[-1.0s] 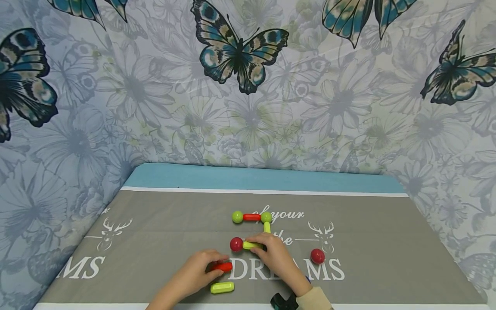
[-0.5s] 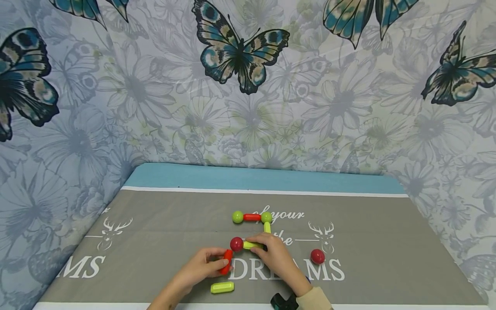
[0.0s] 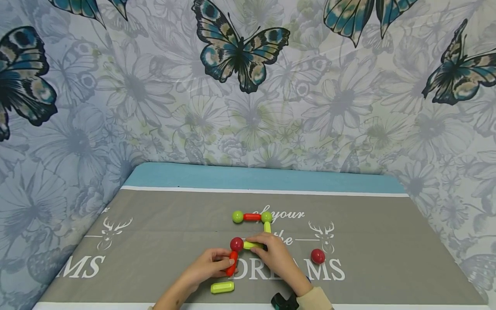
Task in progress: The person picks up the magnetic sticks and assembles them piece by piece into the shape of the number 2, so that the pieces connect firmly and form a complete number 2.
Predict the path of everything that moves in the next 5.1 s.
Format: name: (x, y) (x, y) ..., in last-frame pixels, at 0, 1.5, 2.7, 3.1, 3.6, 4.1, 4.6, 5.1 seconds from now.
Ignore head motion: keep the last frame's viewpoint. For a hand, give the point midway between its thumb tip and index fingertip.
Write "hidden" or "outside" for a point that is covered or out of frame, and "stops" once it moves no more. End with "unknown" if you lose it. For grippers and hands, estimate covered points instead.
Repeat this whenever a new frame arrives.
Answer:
red magnetic stick: (232, 263) (235, 262) (240, 248) stops
dark blue magnetic ball: hidden (302, 282) (259, 266) (247, 268) (242, 269) (242, 267) stops
left hand: (230, 259) (232, 256) (236, 241) stops
right hand: (242, 245) (287, 277) (252, 262) (241, 266) (236, 265) (236, 263) (236, 261) (234, 268)

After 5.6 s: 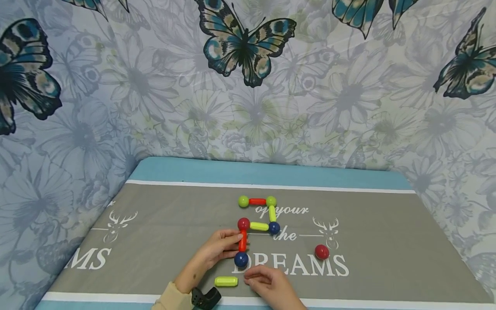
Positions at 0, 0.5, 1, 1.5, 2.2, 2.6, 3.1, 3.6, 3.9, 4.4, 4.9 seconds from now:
lime green magnetic stick: (226, 282) (222, 282) (222, 286) (255, 272) (261, 265) stops
left hand: (238, 235) (238, 236) (239, 238) (240, 238) (236, 232) (236, 232) (236, 232) (241, 244) (246, 261) stops
right hand: (239, 277) (217, 287) (217, 287) (249, 270) (256, 264) (256, 263) (256, 260) (256, 258) (258, 258) (257, 259) (288, 243)

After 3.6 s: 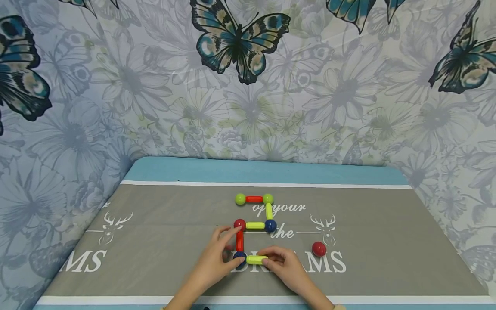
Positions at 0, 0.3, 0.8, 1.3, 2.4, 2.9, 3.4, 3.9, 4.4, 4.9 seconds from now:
red magnetic ball: (319, 249) (319, 249) (319, 249) (319, 249) (315, 245) (295, 247) (279, 257) (274, 260) stops
left hand: (238, 243) (243, 260) stops
right hand: (253, 257) (255, 256) (254, 257) (285, 241) (302, 243) (285, 245) (269, 256) (264, 259) stops

